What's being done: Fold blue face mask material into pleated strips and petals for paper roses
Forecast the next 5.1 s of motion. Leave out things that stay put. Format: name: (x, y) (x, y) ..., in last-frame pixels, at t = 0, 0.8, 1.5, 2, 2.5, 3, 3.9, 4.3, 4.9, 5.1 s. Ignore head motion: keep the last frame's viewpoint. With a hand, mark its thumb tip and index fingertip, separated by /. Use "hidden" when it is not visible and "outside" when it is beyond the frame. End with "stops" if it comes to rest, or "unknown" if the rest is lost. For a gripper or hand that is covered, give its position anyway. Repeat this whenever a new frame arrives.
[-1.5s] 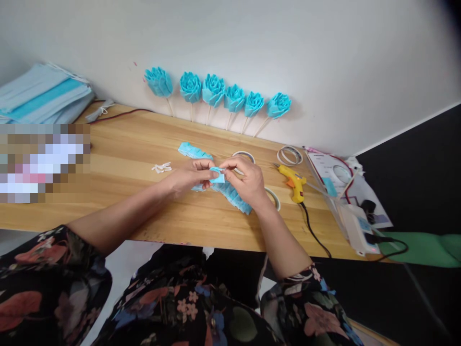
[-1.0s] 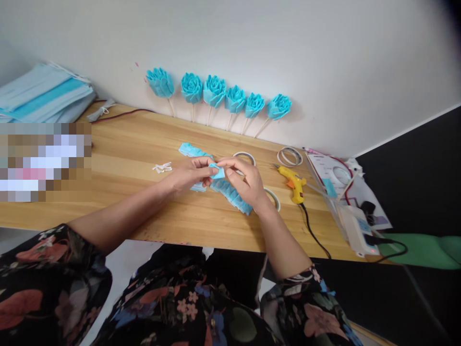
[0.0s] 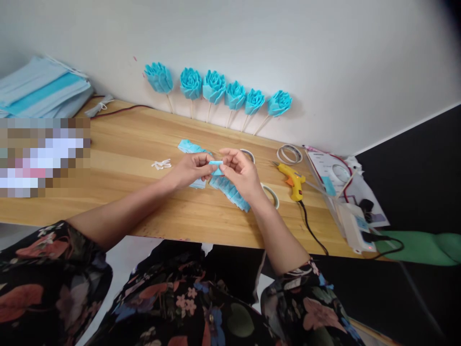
right hand: (219, 166)/(220, 153) (219, 166)/(217, 152) (229, 157)/(227, 145) (259, 156)/(253, 153) (253, 166)/(250, 167) (256, 162)/(250, 161) (228, 173)/(221, 171) stops

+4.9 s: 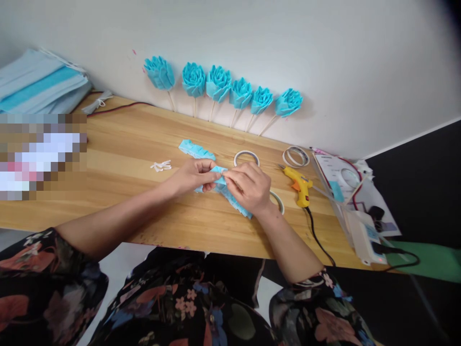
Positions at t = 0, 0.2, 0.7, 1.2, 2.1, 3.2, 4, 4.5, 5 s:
small blue mask-fabric petal: (220, 175) (217, 172) (220, 177) (222, 169) stops
right hand: (228, 178)/(222, 176) (229, 181)/(220, 175) (226, 179)/(219, 165) (226, 174)/(223, 159) (228, 173)/(226, 152) (261, 169)/(255, 165) (255, 167)/(252, 168) (259, 165)/(255, 168) (241, 167)/(236, 168)

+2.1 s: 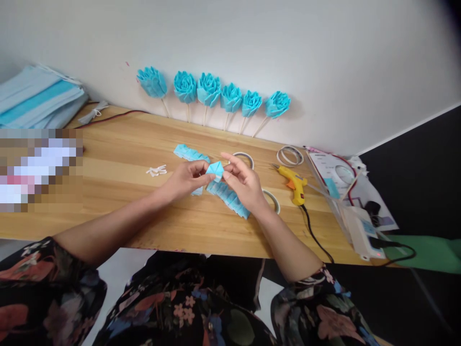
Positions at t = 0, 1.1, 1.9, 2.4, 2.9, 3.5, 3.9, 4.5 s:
right hand: (222, 175)/(218, 154) (255, 169)/(249, 166) (249, 168)/(247, 169) (253, 166)/(250, 169) (233, 168)/(227, 169) (230, 171)/(226, 171) (230, 173)/(224, 173) (227, 175)/(219, 173)

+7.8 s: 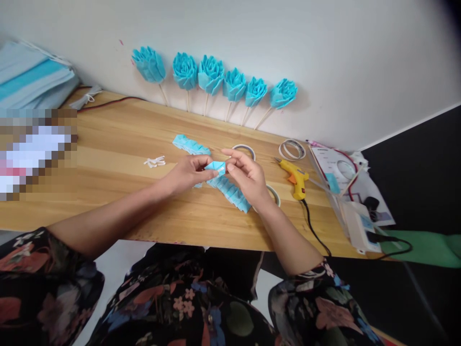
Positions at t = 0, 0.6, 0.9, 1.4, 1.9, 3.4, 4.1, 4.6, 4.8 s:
small blue mask-fabric petal: (217, 168) (222, 169) (224, 176) (222, 160) (219, 163) (217, 164) (220, 161) (218, 168) (219, 171)
left hand: (221, 174)/(210, 175) (221, 173)/(212, 177) (223, 179)/(213, 181) (218, 164)/(211, 171) (216, 166)/(204, 176) (220, 167)/(212, 171) (218, 165)/(209, 171) (219, 175)/(209, 176) (220, 177)/(211, 179)
right hand: (227, 165)/(220, 152) (227, 163)/(222, 150) (227, 163)/(221, 151) (221, 167)/(224, 173) (222, 170)/(224, 176) (221, 169)/(223, 175) (221, 169)/(228, 177) (221, 171)/(225, 177) (222, 168)/(223, 176)

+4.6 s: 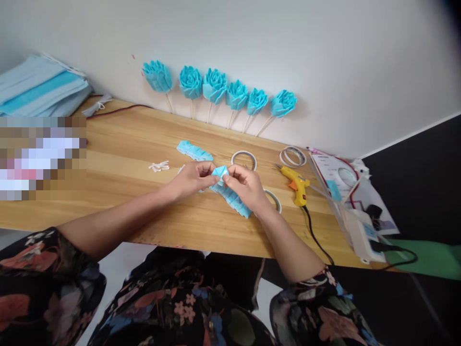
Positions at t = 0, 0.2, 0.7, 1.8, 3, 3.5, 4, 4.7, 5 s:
small blue mask-fabric petal: (220, 174) (221, 176) (221, 168) (219, 160) (216, 161) (212, 157) (209, 158) (208, 162) (210, 156)
left hand: (221, 181)/(212, 182) (222, 183)/(214, 184) (222, 175)/(210, 177) (213, 162)/(207, 164) (198, 155)/(198, 158) (199, 153)/(198, 156) (211, 153)/(209, 158) (212, 156)/(206, 161) (206, 145)/(203, 146)
right hand: (223, 177)/(227, 183) (224, 174)/(225, 181) (223, 174)/(228, 182) (240, 160)/(232, 154) (222, 158)/(219, 150) (220, 155)/(215, 148) (214, 154)/(213, 143) (213, 163)/(213, 168) (216, 160)/(217, 165)

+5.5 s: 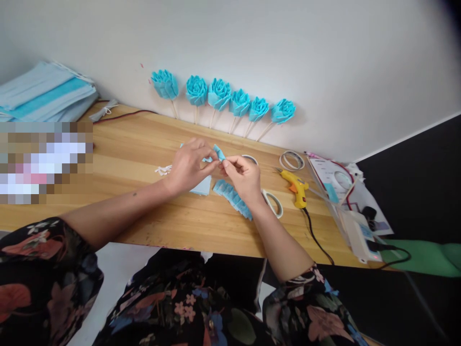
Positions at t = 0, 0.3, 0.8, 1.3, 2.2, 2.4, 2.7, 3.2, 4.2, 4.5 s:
left hand: (218, 159)/(215, 163) (218, 160)/(216, 162) (217, 162)/(216, 166) (214, 159)/(215, 166) (166, 163)/(163, 164) (180, 156)/(179, 154) (214, 152)/(209, 160) (213, 158)/(207, 164) (212, 165)/(212, 166) (209, 164)/(212, 166)

